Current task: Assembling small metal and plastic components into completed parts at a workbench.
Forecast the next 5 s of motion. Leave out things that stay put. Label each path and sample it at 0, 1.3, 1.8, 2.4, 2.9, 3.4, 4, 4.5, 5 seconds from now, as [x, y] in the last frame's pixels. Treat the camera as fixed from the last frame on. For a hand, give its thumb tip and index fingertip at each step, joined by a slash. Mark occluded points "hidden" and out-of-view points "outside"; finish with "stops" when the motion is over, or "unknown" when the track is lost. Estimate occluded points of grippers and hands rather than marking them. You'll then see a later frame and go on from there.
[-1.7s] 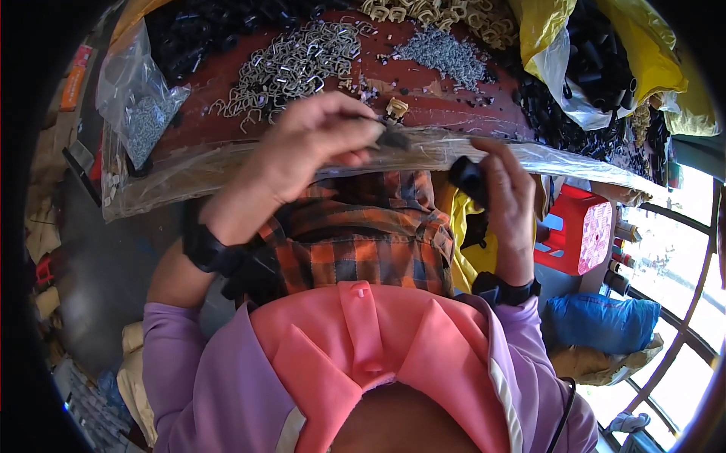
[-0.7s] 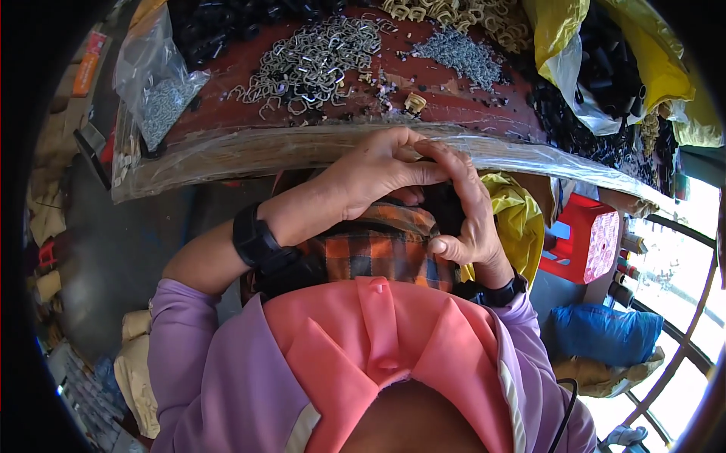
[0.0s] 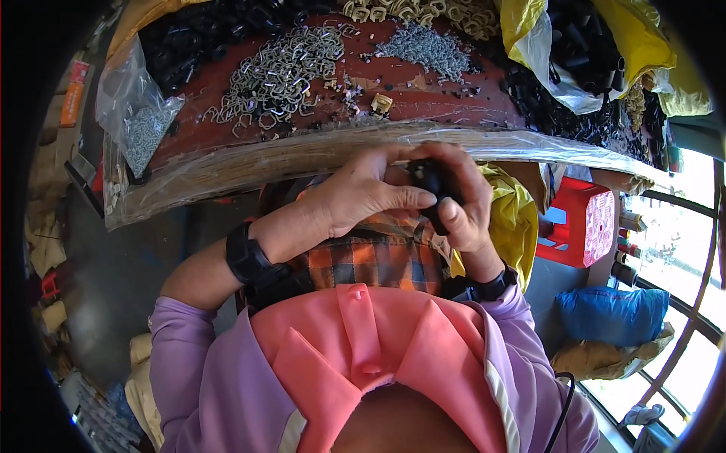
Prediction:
black handle shell with strap: [433, 193] [511, 218] [458, 213] [474, 213] hidden hidden hidden hidden hidden
black plastic inner mechanism: hidden hidden hidden hidden hidden [262, 88] [347, 107] [327, 76] [345, 80]
left hand: [428, 194]/[425, 163] [213, 50]/[213, 39] [461, 111]/[466, 117] [447, 122]/[458, 128] [220, 31]/[221, 15] [250, 86]/[261, 70] [346, 120]/[353, 102] [334, 106]/[331, 100] [335, 98]/[339, 74]
right hand: [450, 211]/[435, 146] [549, 204]/[510, 187] [531, 190]/[441, 165] [515, 201]/[462, 182] [487, 148]/[487, 139] [448, 92]/[451, 87] stops

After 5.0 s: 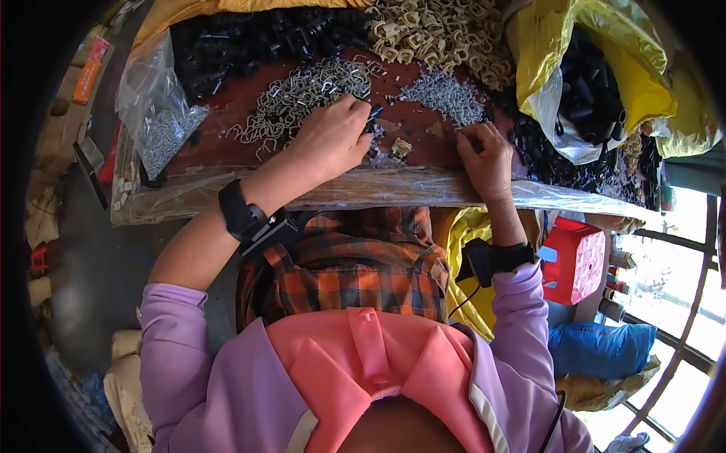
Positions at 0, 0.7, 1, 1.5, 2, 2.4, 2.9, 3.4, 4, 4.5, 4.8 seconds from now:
black plastic inner mechanism: [370, 118] [385, 114] [406, 144] [403, 156] [403, 170] [399, 160] [373, 141] [360, 135] [329, 128] [299, 141] [303, 132]
left hand: [358, 134]/[364, 111] [376, 114]/[387, 107] [394, 137]/[408, 136] [383, 141]/[399, 150] [393, 175]/[402, 183] [382, 159]/[398, 166] [350, 139]/[365, 145] [338, 133]/[354, 138] [309, 133]/[324, 132] [283, 148]/[297, 145] [286, 140]/[299, 136]
right hand: [464, 137]/[467, 134] [452, 146]/[455, 145] [415, 159]/[420, 159] [411, 171]/[416, 169] [405, 189]/[407, 183] [421, 215]/[414, 199] [522, 263]/[513, 243] [544, 244]/[536, 225] [403, 99]/[402, 82] [351, 99]/[351, 91] [355, 97]/[355, 102]

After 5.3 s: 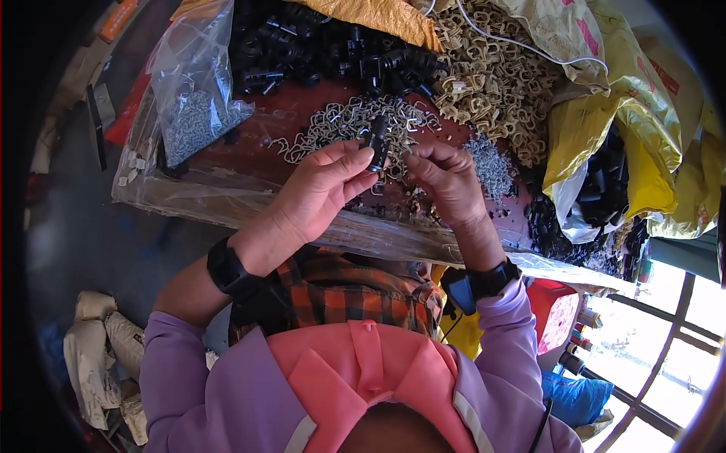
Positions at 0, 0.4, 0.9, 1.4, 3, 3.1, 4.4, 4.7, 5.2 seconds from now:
black plastic inner mechanism: [375, 144] [392, 153] [405, 178] [410, 176] [410, 209] [410, 208] [418, 220] [420, 217] [426, 220]
beige plastic clip: hidden hidden hidden hidden [439, 207] [438, 206] [417, 232] [418, 230] [419, 227]
U-shaped metal clip: [404, 159] [404, 179] [414, 198] [419, 202] hidden hidden hidden hidden hidden
left hand: [361, 153]/[370, 147] [369, 162]/[385, 155] [384, 188]/[399, 179] [386, 181]/[403, 176] [401, 222]/[409, 215] [400, 221]/[408, 214] [411, 237]/[416, 219] [413, 237]/[417, 225] [420, 228]/[422, 224]
right hand: [410, 159]/[407, 161] [416, 172]/[408, 171] [426, 184]/[419, 185] [429, 190]/[423, 189] [446, 227]/[453, 216] [446, 224]/[454, 213] [427, 231]/[428, 226] [420, 226]/[434, 216] [482, 219]/[488, 209]

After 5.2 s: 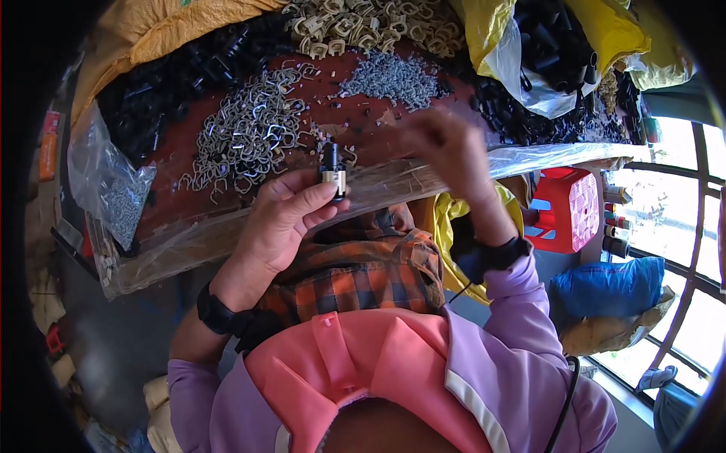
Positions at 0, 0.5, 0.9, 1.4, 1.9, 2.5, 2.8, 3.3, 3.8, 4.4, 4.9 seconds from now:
black handle shell with strap: hidden hidden hidden hidden hidden [533, 54] [549, 60] [418, 150] [351, 194] [389, 243] [510, 233]
left hand: [326, 185]/[334, 178] [319, 178]/[330, 174] [322, 178]/[331, 173] [331, 171]/[342, 161] [327, 172]/[341, 173] [318, 179]/[322, 163] [314, 182]/[319, 169] [314, 167]/[323, 149] [335, 186]/[342, 175] [377, 218]/[376, 203] [257, 141]/[256, 120]
right hand: [408, 137]/[413, 123] [451, 88]/[455, 79] [446, 98]/[448, 87] [349, 177]/[342, 154] [414, 142]/[423, 129] [527, 55]/[546, 48] [549, 71]/[562, 68] [446, 116]/[419, 118] [356, 163]/[353, 162] [387, 293]/[349, 208] [509, 219]/[508, 209]

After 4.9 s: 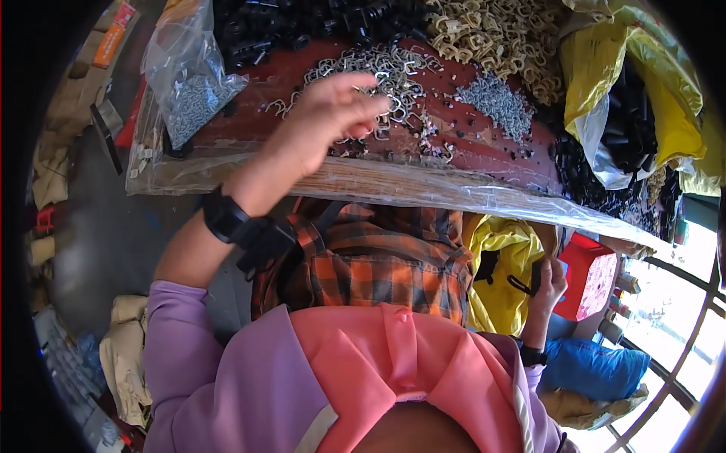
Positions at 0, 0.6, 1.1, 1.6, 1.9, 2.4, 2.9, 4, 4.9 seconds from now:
black plastic inner mechanism: hidden [344, 27] [357, 97] [398, 153] [401, 161] [396, 153] [406, 152] [428, 183] [397, 156]
left hand: [384, 102]/[377, 85] [342, 34]/[353, 9] [341, 107]/[353, 92] [378, 156]/[393, 151] [383, 168]/[397, 160] [387, 169]/[399, 156] [406, 170]/[419, 158] [411, 179]/[427, 186] [381, 153]/[398, 155]
right hand: [542, 263]/[542, 255] [558, 242]/[560, 241] [511, 141]/[511, 136] [508, 137]/[509, 134] [503, 142]/[506, 139] [493, 139]/[497, 134] [452, 173]/[457, 169] [443, 192]/[444, 180] [450, 138]/[458, 131]

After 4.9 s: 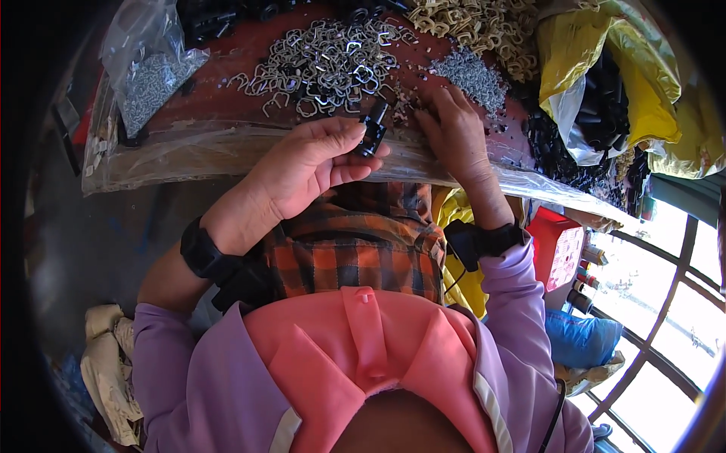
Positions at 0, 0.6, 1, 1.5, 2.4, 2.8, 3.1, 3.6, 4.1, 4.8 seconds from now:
black plastic inner mechanism: [372, 128] [373, 123] [374, 121] [382, 114] [345, 95] [342, 91] [337, 93] [364, 111] [374, 123] [387, 136]
U-shaped metal clip: hidden hidden hidden [398, 123] [361, 121] [359, 116] [355, 116] [381, 135] hidden hidden
left hand: [355, 124]/[373, 127] [358, 122]/[372, 125] [356, 121]/[371, 123] [363, 115]/[382, 112] [325, 103]/[342, 102] [321, 102]/[338, 98] [319, 101]/[336, 97] [344, 119]/[369, 111] [350, 128]/[376, 118] [363, 142]/[386, 138]
right hand: [425, 111]/[434, 104] [422, 113]/[430, 105] [418, 116]/[426, 102] [404, 124]/[411, 124] [397, 106]/[403, 84] [412, 94]/[411, 90] [483, 159]/[480, 158] [417, 168]/[417, 159] [412, 145]/[410, 148] [398, 155]/[403, 151]

